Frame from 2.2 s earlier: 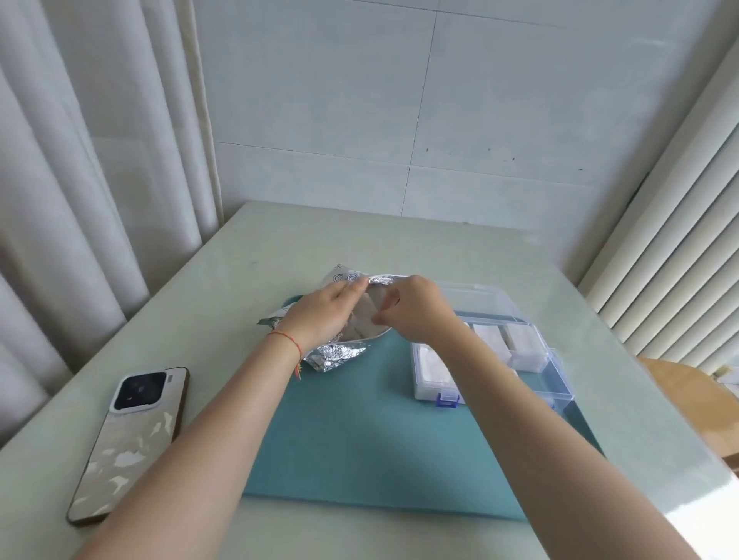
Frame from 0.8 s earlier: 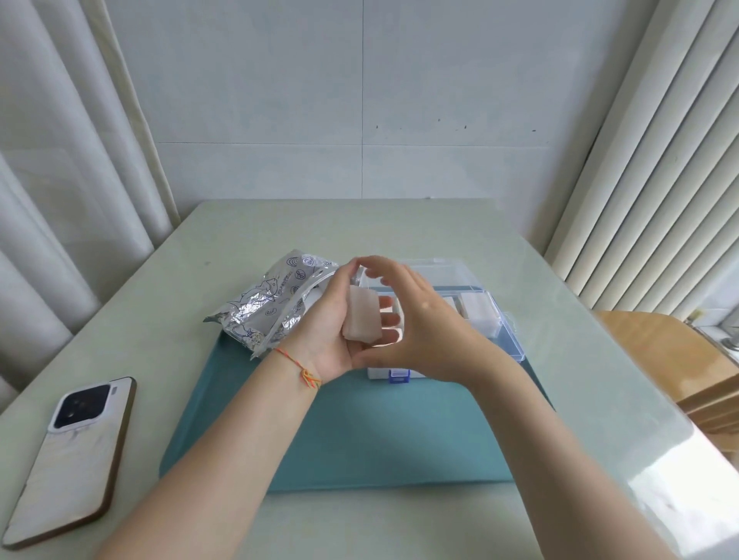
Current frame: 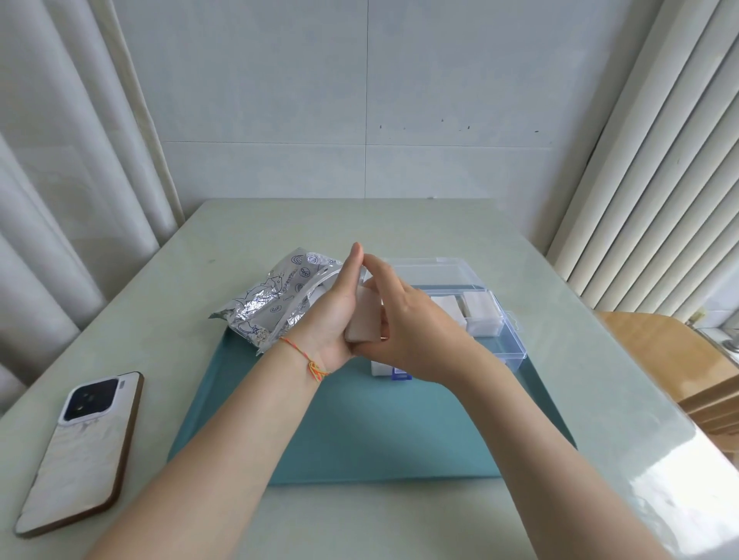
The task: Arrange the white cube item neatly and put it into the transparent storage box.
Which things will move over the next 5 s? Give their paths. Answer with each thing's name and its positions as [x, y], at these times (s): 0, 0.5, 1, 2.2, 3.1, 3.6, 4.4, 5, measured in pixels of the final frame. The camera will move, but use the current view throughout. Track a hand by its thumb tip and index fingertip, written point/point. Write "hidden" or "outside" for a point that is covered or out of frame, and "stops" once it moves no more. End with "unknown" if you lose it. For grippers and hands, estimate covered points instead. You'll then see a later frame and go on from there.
silver foil pouch: [284, 299] [284, 299] [284, 299] [284, 299] [284, 299] [313, 305] stops
stack of white cotton pads: [365, 314] [371, 311] [491, 306] [461, 350] [458, 347] [458, 345] [458, 342] hidden
stack of white cotton pads: hidden hidden hidden hidden hidden hidden [330, 288] [336, 274]
left hand: [366, 244]/[400, 287] [374, 239]/[428, 298] [482, 308]/[455, 305] [458, 368]/[449, 300] [456, 366]/[448, 312] [314, 275]/[310, 265] [305, 258]/[306, 273] [305, 259]/[307, 273]
right hand: [355, 343]/[356, 258] [379, 294]/[371, 287] [501, 286]/[491, 286] [463, 334]/[475, 320] [462, 331]/[464, 333] [371, 286]/[372, 296] [328, 285]/[338, 285] [344, 282]/[353, 283]

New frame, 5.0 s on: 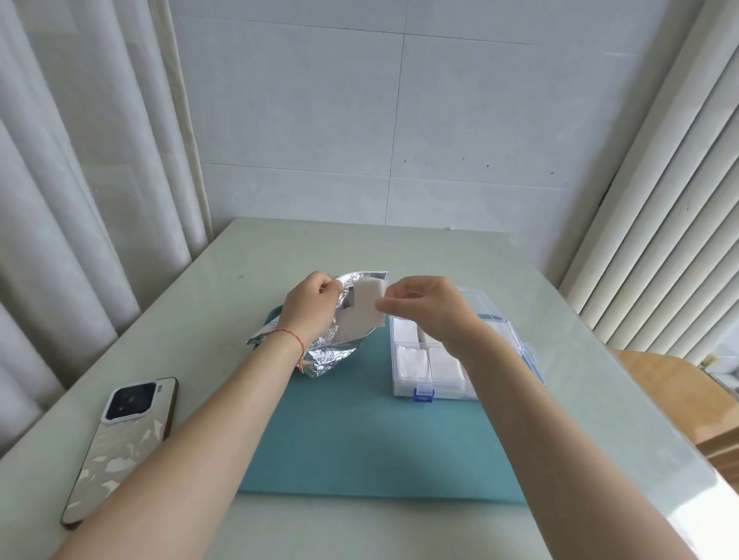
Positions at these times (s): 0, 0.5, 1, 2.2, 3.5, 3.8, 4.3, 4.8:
silver foil pouch: [335, 323] [312, 319] [312, 319] [312, 319] [312, 319] [312, 319] [312, 319] [344, 324]
stack of white cotton pads: [368, 297] [397, 295] [398, 327] [409, 343] [484, 363] [485, 367] [480, 373] [479, 370]
left hand: [337, 281]/[337, 294] [403, 282]/[386, 282] [398, 276]/[421, 311] [415, 278]/[431, 331] [454, 361]/[464, 358] [467, 365]/[476, 367] [469, 367]/[471, 375] [362, 293]/[357, 288]
right hand: [376, 304]/[384, 306] [397, 298]/[405, 308] [393, 361]/[409, 315] [399, 367]/[423, 332] [499, 351]/[492, 341] [496, 352]/[493, 349] [494, 367]/[503, 369] [414, 311]/[413, 320]

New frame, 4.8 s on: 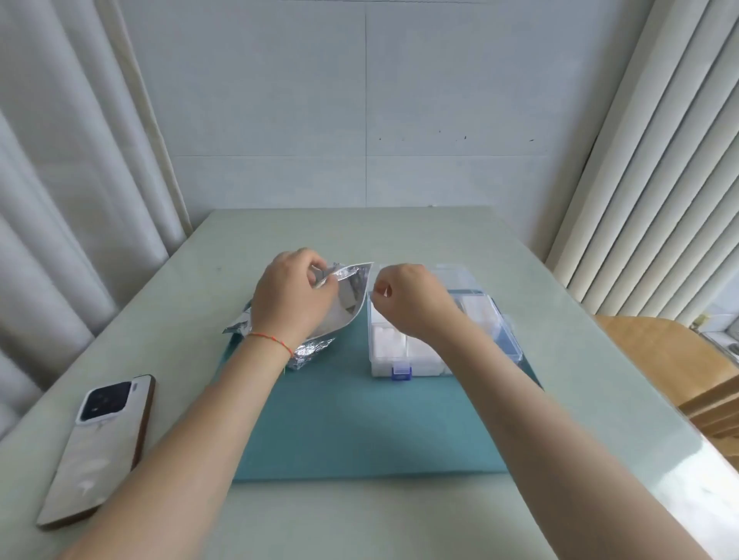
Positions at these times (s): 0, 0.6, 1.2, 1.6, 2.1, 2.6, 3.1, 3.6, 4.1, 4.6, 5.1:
silver foil pouch: [323, 309] [306, 304] [301, 302] [298, 303] [301, 317] [313, 317] [288, 307] stops
stack of white cotton pads: hidden hidden [310, 314] [325, 300] [315, 279] [298, 295] [301, 292] [313, 287] [317, 290] [306, 291] [272, 323]
left hand: [330, 276]/[326, 271] [295, 312]/[277, 316] [288, 312]/[277, 315] [309, 309]/[293, 300] [306, 282]/[302, 296] [295, 298]/[295, 305] [297, 294]/[296, 296] [301, 293]/[309, 287] [300, 293]/[308, 292] [288, 270]/[309, 282] [297, 289]/[301, 287]
right hand: [386, 290]/[385, 300] [336, 319]/[328, 311] [312, 313]/[319, 318] [348, 289]/[346, 285] [349, 279]/[338, 275] [343, 314]/[344, 314] [364, 291]/[371, 301] [326, 290]/[327, 298] [334, 295]/[338, 298] [320, 294]/[327, 295] [269, 351]/[255, 275]

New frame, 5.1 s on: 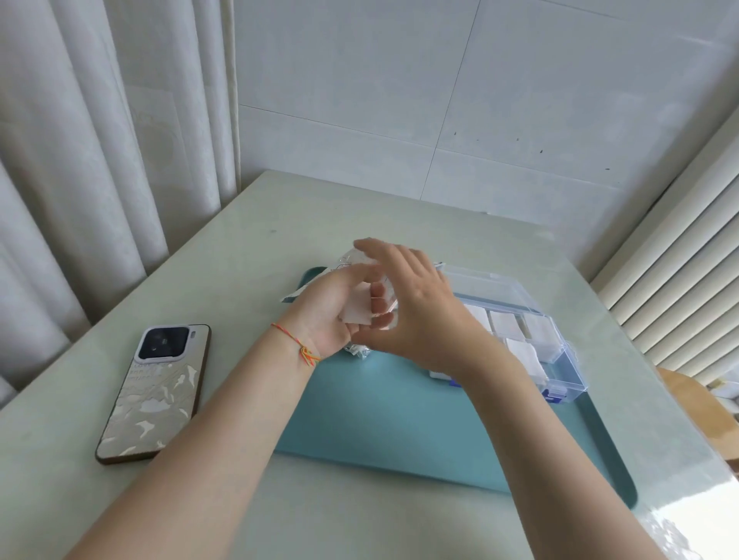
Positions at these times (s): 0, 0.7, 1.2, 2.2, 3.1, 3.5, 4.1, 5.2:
silver foil pouch: [344, 283] [344, 283] [344, 283] [344, 283] [344, 283] [344, 283] [365, 297] [362, 296]
stack of white cotton pads: [359, 303] [374, 279] [372, 280] [540, 325] [489, 353] stops
left hand: [391, 274]/[390, 272] [402, 291]/[413, 277] [405, 285]/[412, 278] [480, 317]/[496, 315] [478, 343]/[490, 350] [488, 355]/[490, 357] [412, 294]/[392, 281] [363, 264]/[359, 267]
right hand: [354, 330]/[355, 250] [363, 312]/[355, 236] [370, 313]/[352, 233] [558, 320]/[547, 317] [502, 332]/[491, 329] [503, 337]/[493, 337] [452, 293]/[438, 297] [414, 277]/[415, 275]

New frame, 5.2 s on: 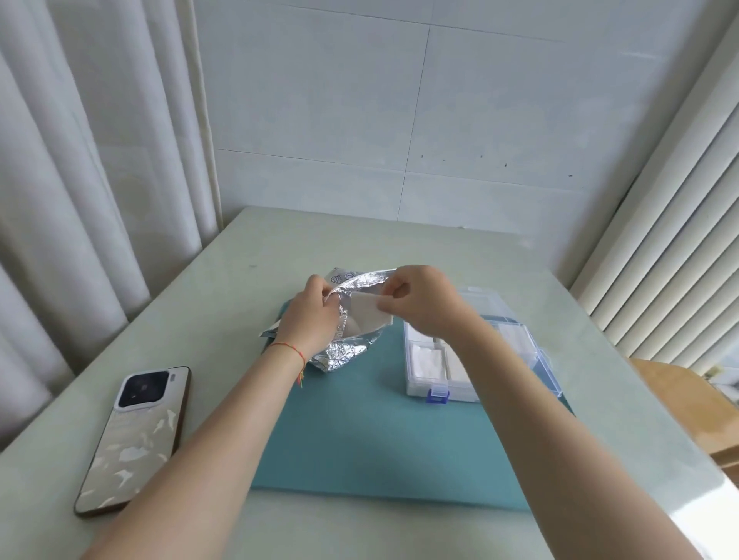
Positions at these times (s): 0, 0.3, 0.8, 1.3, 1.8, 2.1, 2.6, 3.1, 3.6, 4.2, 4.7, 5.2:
stack of white cotton pads: [367, 312] [401, 306] [431, 317] [430, 342] [465, 329] [529, 342] [517, 378] [520, 388] [522, 390] [529, 384] stops
left hand: [335, 292]/[331, 295] [367, 291]/[364, 281] [479, 339]/[461, 302] [465, 327]/[471, 325] [499, 321]/[496, 350] [514, 343]/[514, 338] [511, 361]/[513, 369] [529, 373]/[511, 390] [546, 367]/[523, 391] [368, 324]/[356, 316] [331, 310]/[324, 311] [329, 307]/[326, 309]
right hand: [383, 301]/[384, 298] [418, 299]/[408, 296] [459, 312]/[440, 316] [429, 357]/[438, 296] [499, 325]/[487, 320] [553, 325]/[548, 324] [530, 358]/[523, 358] [535, 353]/[523, 356] [533, 360]/[532, 367] [402, 317]/[397, 324] [350, 334]/[347, 317] [345, 335]/[368, 339]

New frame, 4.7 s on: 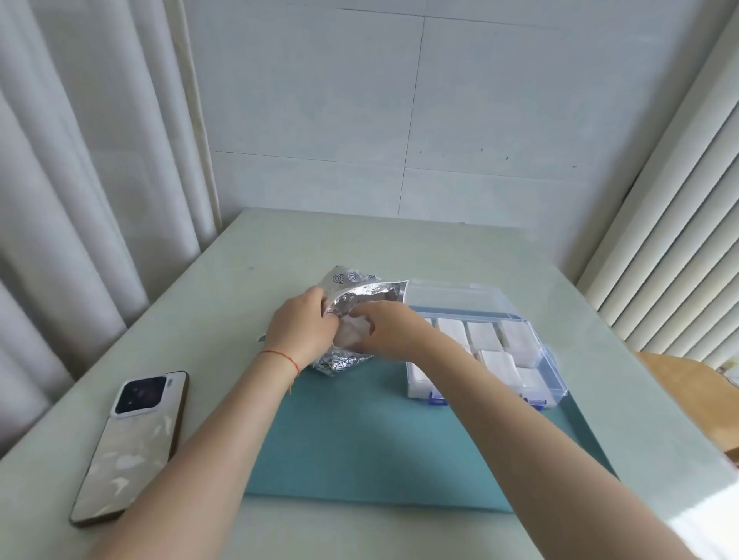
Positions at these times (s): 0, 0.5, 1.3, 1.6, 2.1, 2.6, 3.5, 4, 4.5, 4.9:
silver foil pouch: [343, 314] [343, 309] [344, 333] [344, 333] [343, 332] [315, 330] stops
stack of white cotton pads: [351, 331] [347, 325] [373, 295] [350, 293] [356, 297] [363, 301] [373, 307] [372, 317] [382, 329] [378, 325]
left hand: [327, 311]/[321, 312] [325, 308]/[322, 310] [379, 298]/[369, 308] [346, 293]/[342, 307] [355, 297]/[359, 303] [360, 308]/[370, 304] [353, 307]/[369, 314] [363, 312]/[357, 337] [376, 301]/[381, 322] [383, 314]/[390, 314]
right hand: [348, 335]/[344, 318] [342, 336]/[367, 340] [385, 293]/[388, 295] [374, 330]/[386, 328] [366, 347]/[394, 342] [424, 299]/[422, 317] [387, 320]/[386, 328] [364, 349]/[388, 290] [357, 356]/[374, 303] [354, 358]/[373, 292]

